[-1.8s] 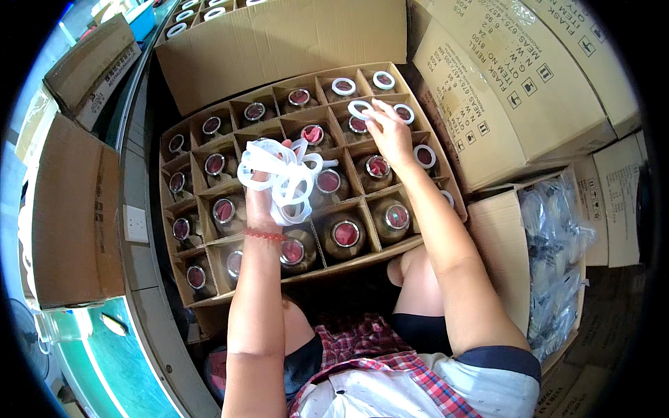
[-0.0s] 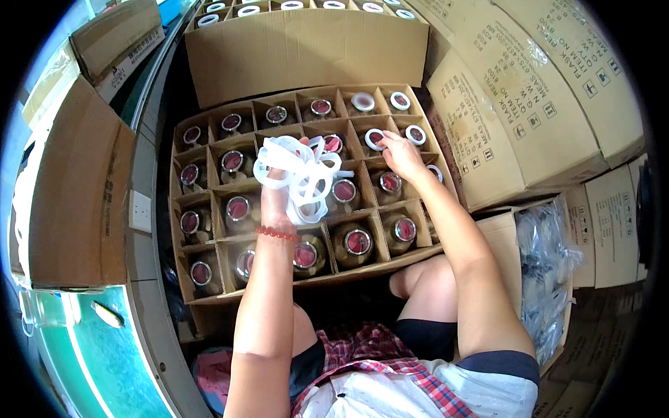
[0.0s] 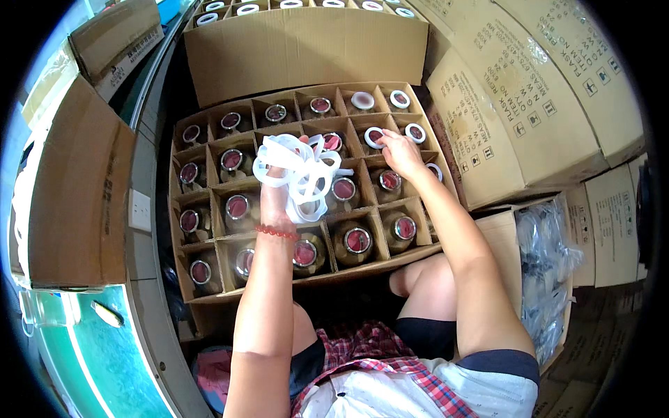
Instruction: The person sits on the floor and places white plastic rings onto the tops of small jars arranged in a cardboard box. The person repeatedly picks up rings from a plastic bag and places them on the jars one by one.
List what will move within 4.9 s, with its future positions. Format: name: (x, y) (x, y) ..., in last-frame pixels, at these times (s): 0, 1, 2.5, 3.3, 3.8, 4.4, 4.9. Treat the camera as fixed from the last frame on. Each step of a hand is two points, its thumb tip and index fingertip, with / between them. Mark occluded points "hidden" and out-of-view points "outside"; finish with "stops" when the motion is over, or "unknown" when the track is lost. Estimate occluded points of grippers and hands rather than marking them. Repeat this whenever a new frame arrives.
bunch of white plastic rings: (299, 175) (313, 184) (309, 184) (308, 229) (287, 233) (291, 239) (290, 233)
white plastic ring: hidden (381, 150) hidden hidden (391, 180) stops
white plastic ring: hidden hidden hidden (345, 233) (400, 219) (405, 227) (405, 232)
left hand: (287, 154)/(302, 143) (306, 157)/(326, 155) (303, 159)/(325, 152) (296, 209)/(310, 209) (277, 216)/(290, 201) (282, 225)/(294, 207) (282, 217)/(295, 203)
right hand: (388, 148)/(382, 143) (393, 154)/(387, 144) (376, 191)/(373, 170) (361, 235)/(354, 219) (407, 219)/(410, 208) (416, 235)/(415, 232) (416, 244)/(407, 235)

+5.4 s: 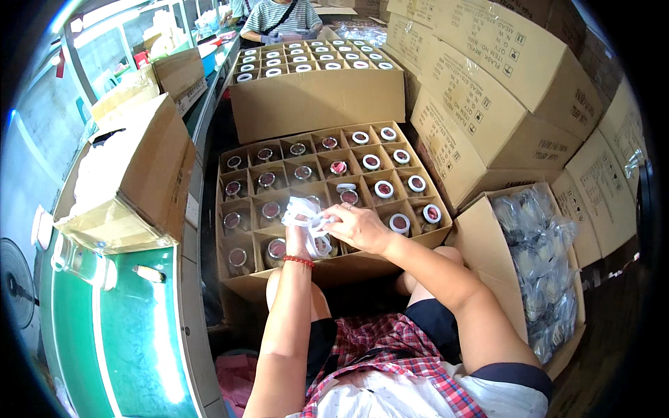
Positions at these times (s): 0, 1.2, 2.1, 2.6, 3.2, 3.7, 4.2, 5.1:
white plastic ring: (320, 222) (358, 232) stops
white plastic ring: (346, 187) (346, 187) (333, 180) (310, 195) (305, 199) (312, 197) hidden hidden
right hand: (332, 228)/(329, 223) (369, 240)/(364, 237) (338, 182)/(341, 180) (318, 197)/(315, 193) (319, 196)/(314, 193) (321, 200)/(318, 196) (321, 196)/(318, 194) (354, 170)/(351, 170)

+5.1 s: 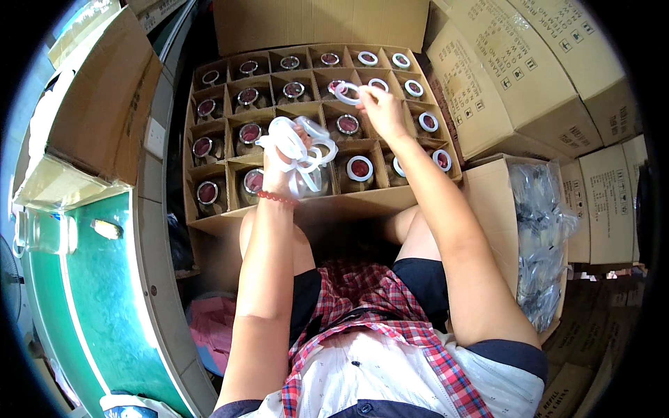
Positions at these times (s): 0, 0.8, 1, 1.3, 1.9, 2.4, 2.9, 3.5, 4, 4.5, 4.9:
bunch of white plastic rings: (299, 148) (295, 152) (298, 125) (277, 106) (269, 99) (266, 97) (278, 100) (276, 104) (279, 102) (276, 103) (285, 101)
white plastic ring: (348, 93) (348, 114) (348, 120) (348, 127) stops
white plastic ring: hidden hidden (309, 101) (346, 70) (338, 89) (336, 90) (334, 87) (330, 82) stops
white plastic ring: hidden hidden hidden hidden hidden hidden (282, 77) (332, 63) stops
white plastic ring: hidden hidden hidden hidden hidden hidden hidden hidden hidden (277, 82) (290, 56)
left hand: (293, 128)/(298, 127) (286, 126)/(295, 128) (293, 99)/(303, 98) (275, 85)/(283, 88) (259, 83)/(271, 82) (257, 82)/(268, 81) (282, 83)/(285, 81) (277, 88)/(279, 87) (279, 90)/(280, 86) (279, 90)/(279, 84) (287, 91)/(284, 88)
right hand: (361, 95)/(357, 95) (336, 132)/(327, 112) (323, 112)/(317, 106) (356, 80)/(355, 76) (349, 98)/(340, 92) (343, 91)/(340, 89) (295, 73)/(291, 76) (339, 59)/(342, 58) (338, 67)/(336, 64) (285, 76)/(285, 82) (296, 61)/(295, 54)

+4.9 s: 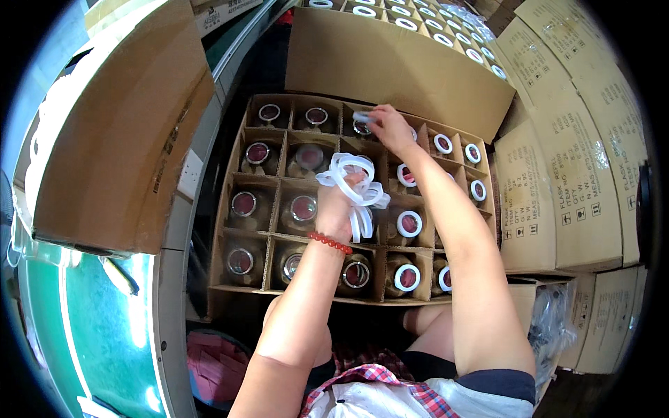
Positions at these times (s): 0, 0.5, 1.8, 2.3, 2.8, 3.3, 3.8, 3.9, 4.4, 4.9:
bunch of white plastic rings: (353, 186) (348, 186) (298, 180) (292, 177) (287, 177) (281, 182) (278, 178) (276, 178) (283, 178) (270, 179)
white plastic ring: hidden hidden hidden hidden hidden (329, 214) (375, 215) (375, 215) (375, 215) (355, 207)
left hand: (359, 175)/(355, 167) (353, 174)/(350, 166) (297, 158)/(300, 155) (287, 155)/(290, 152) (280, 158)/(289, 154) (278, 160)/(280, 158) (277, 162)/(276, 157) (274, 161)/(275, 156) (283, 161)/(287, 154) (265, 159)/(269, 151)
right hand: (369, 124)/(368, 115) (366, 132)/(364, 127) (361, 154)/(361, 147) (370, 156)/(373, 150) (337, 188)/(326, 160) (331, 118)/(326, 113) (327, 112)/(331, 109) (328, 118)/(329, 115) (362, 168)/(363, 163) (368, 220)/(369, 215)

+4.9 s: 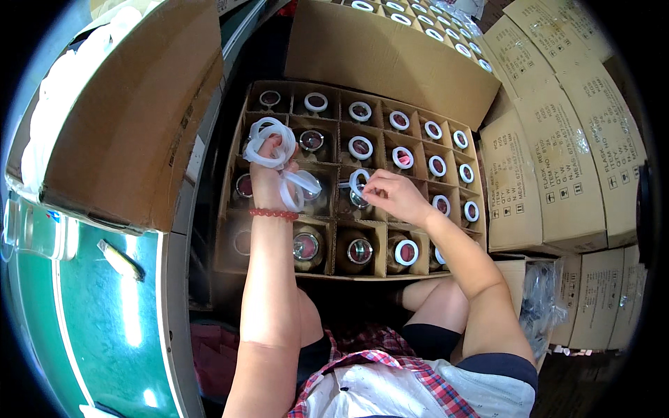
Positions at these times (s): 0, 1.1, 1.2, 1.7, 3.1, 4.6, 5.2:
bunch of white plastic rings: (278, 157) (263, 154) (262, 154) (263, 154) (258, 158) (297, 156) (297, 155)
white plastic ring: (361, 183) (307, 139) stops
white plastic ring: (345, 185) (345, 185) (345, 185) (345, 185) (348, 181) (267, 97) (263, 98)
left hand: (275, 137)/(277, 131) (257, 137)/(257, 130) (256, 137)/(256, 130) (259, 136)/(258, 130) (252, 138)/(252, 133) (300, 142)/(301, 139) (299, 141)/(300, 137)
right hand: (370, 197)/(371, 193) (327, 144)/(317, 138) (327, 144)/(318, 138) (327, 144)/(321, 138) (352, 196)/(354, 185) (277, 106)/(271, 101) (277, 105)/(266, 99)

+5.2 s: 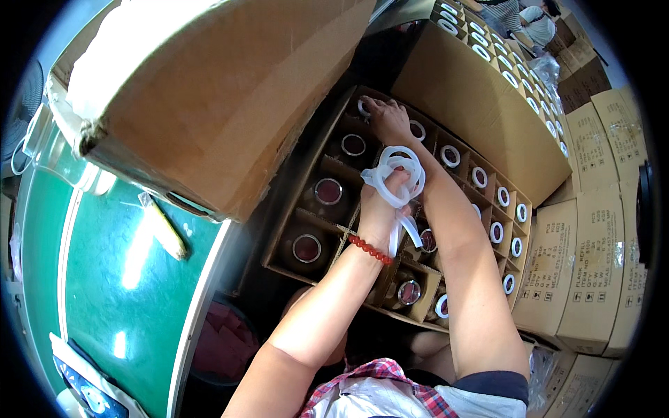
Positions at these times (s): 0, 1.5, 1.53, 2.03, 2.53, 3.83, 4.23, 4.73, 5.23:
bunch of white plastic rings: (396, 186) (403, 186) (407, 188) (406, 186) (400, 184) (325, 278) (317, 270) (302, 259) (299, 244)
white plastic ring: hidden (391, 108) (384, 113) (356, 145) stops
white plastic ring: hidden hidden hidden hidden hidden hidden hidden (322, 290) (338, 225)
left hand: (404, 174)/(404, 169) (408, 169)/(405, 167) (412, 170)/(409, 168) (412, 171)/(412, 170) (408, 169)/(406, 166) (335, 260)/(336, 255) (323, 251)/(325, 244) (300, 238)/(305, 234) (292, 226)/(297, 228)
right hand: (375, 119)/(365, 108) (399, 115)/(395, 109) (390, 124)/(388, 115) (374, 167)/(366, 149) (389, 162)/(379, 148) (396, 226)/(395, 217) (403, 229)/(401, 218) (342, 300)/(345, 282) (349, 242)/(350, 233)

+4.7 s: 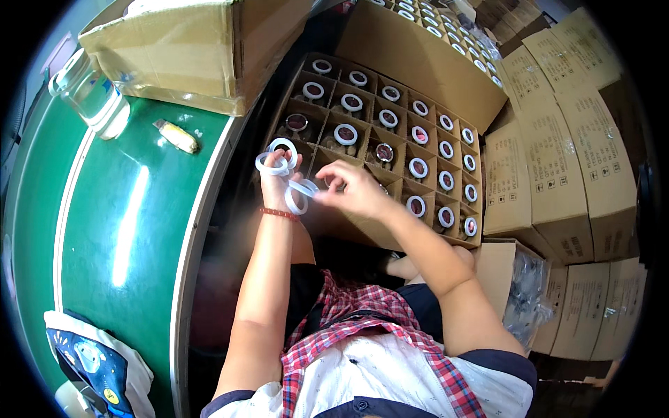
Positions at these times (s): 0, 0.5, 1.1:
bunch of white plastic rings: (283, 170) (279, 165) (269, 158)
white plastic ring: (304, 188) (308, 131) (298, 122)
right hand: (322, 192)/(322, 179) (319, 142)/(318, 137) (308, 119)/(310, 110)

